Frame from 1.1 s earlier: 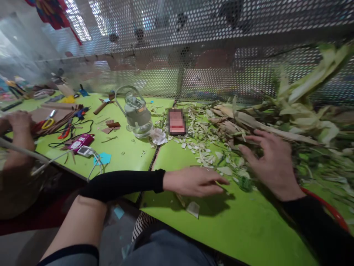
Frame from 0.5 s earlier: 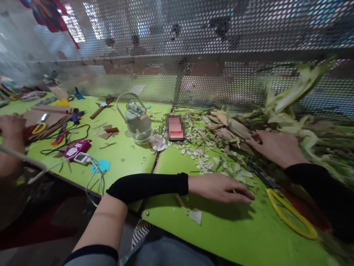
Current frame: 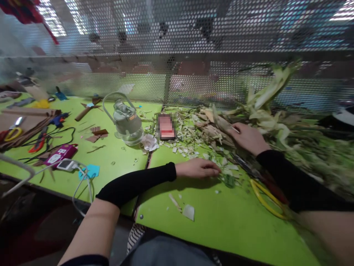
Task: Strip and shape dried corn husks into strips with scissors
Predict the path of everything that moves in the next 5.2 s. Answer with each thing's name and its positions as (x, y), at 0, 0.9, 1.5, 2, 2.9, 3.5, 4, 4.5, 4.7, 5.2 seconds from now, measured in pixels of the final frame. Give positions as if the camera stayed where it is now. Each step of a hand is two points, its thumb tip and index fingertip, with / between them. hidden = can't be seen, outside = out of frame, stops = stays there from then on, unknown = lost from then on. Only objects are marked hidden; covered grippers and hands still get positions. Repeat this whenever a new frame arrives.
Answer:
tan dried corn husk bundle: (224, 126) (213, 144) (224, 154) (223, 162) (235, 169) (224, 162) (218, 171) (215, 168) (215, 171) (214, 174)
left hand: (221, 174)/(221, 176) (207, 147)/(206, 143) (217, 144)/(213, 137) (209, 149)/(209, 143) (203, 153)/(203, 147) (209, 148)/(204, 142) (210, 163)/(211, 153) (205, 151)/(201, 143) (207, 153)/(199, 143) (211, 159)/(203, 147)
right hand: (228, 128)/(228, 132) (217, 155)/(217, 145) (226, 144)/(224, 150) unknown

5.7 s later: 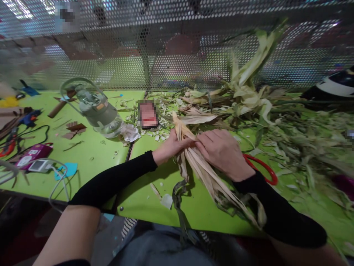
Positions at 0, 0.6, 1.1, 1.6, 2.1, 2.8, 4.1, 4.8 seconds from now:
tan dried corn husk bundle: (196, 157) (191, 162) (179, 158) (189, 147) (201, 143) (217, 160) (225, 93) (258, 104)
left hand: (195, 137)/(186, 130) (193, 154)/(196, 141) (194, 144)/(194, 142) (200, 140)/(195, 129) (214, 156)/(206, 143) (250, 157)/(231, 161) (240, 81)/(229, 93) (268, 105)/(252, 106)
right hand: (196, 139)/(199, 143) (210, 128)/(212, 140) (202, 136)/(213, 144) (200, 143)/(198, 138) (216, 130)/(224, 136) (231, 116)/(232, 116) (214, 101)/(220, 115) unknown

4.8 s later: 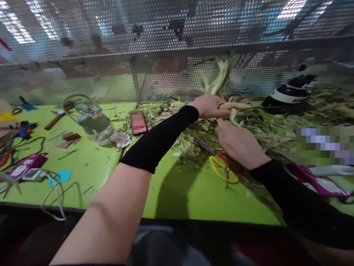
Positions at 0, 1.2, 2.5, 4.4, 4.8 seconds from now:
tan dried corn husk bundle: (221, 111) (214, 115) (206, 126) (175, 110) (175, 110)
pale green corn husk bundle: hidden hidden hidden (225, 96) (231, 106)

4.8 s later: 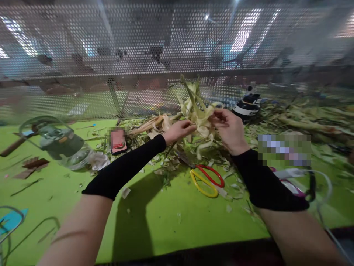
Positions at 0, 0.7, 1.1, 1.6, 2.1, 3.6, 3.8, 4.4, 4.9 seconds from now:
pale green corn husk bundle: (200, 120) (185, 136) (180, 144) (173, 143) (173, 145) (176, 152) (176, 155) (168, 145) (180, 144)
left hand: (196, 126)/(194, 130) (186, 141)/(187, 144) (178, 152)/(179, 155) unknown
right hand: (204, 116)/(208, 115) (186, 129)/(189, 125) (176, 140)/(180, 137) (176, 143)/(178, 143) (177, 135)/(182, 137) (172, 140)/(184, 148) (177, 135)/(187, 151) (175, 145)/(172, 142) (184, 130)/(193, 137)

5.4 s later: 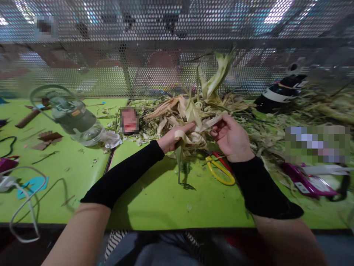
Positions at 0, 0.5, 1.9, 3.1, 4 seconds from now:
pale green corn husk bundle: (195, 129) (198, 132) (199, 121) (201, 126) (207, 117)
left hand: (197, 121)/(201, 126) (196, 126)/(203, 127) (187, 130)/(201, 123) (209, 128)/(216, 141) (205, 126)/(195, 142)
right hand: (217, 109)/(219, 120) (208, 115)/(204, 122) (203, 118)/(202, 116) (210, 120)/(203, 120) (214, 113)/(216, 105)

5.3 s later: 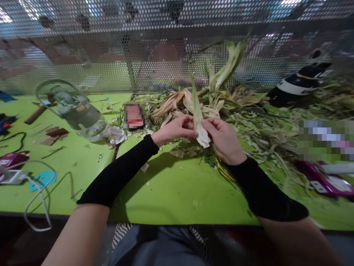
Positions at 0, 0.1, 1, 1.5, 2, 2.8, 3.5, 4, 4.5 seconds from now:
long pale green husk leaf: (199, 124) (199, 124) (194, 124) (191, 125) (172, 113) (182, 134) (179, 140) (179, 140) (187, 125)
short whitish husk strip: hidden hidden hidden hidden (211, 118) (199, 120) (191, 121) (170, 111) (179, 120)
left hand: (198, 136)/(198, 125) (196, 136)/(197, 124) (193, 118)/(190, 122) (195, 120)/(187, 121) (170, 106)/(168, 109) (196, 118)/(194, 123) (193, 116)/(191, 120) (169, 114)/(168, 109) (183, 129)/(181, 130)
right hand: (197, 119)/(201, 125) (197, 119)/(201, 125) (195, 124)/(196, 128) (187, 128)/(197, 130) (206, 116)/(212, 118) (196, 128)/(188, 125) (188, 126)/(193, 130) (192, 121)/(197, 129) (186, 125)/(194, 129)

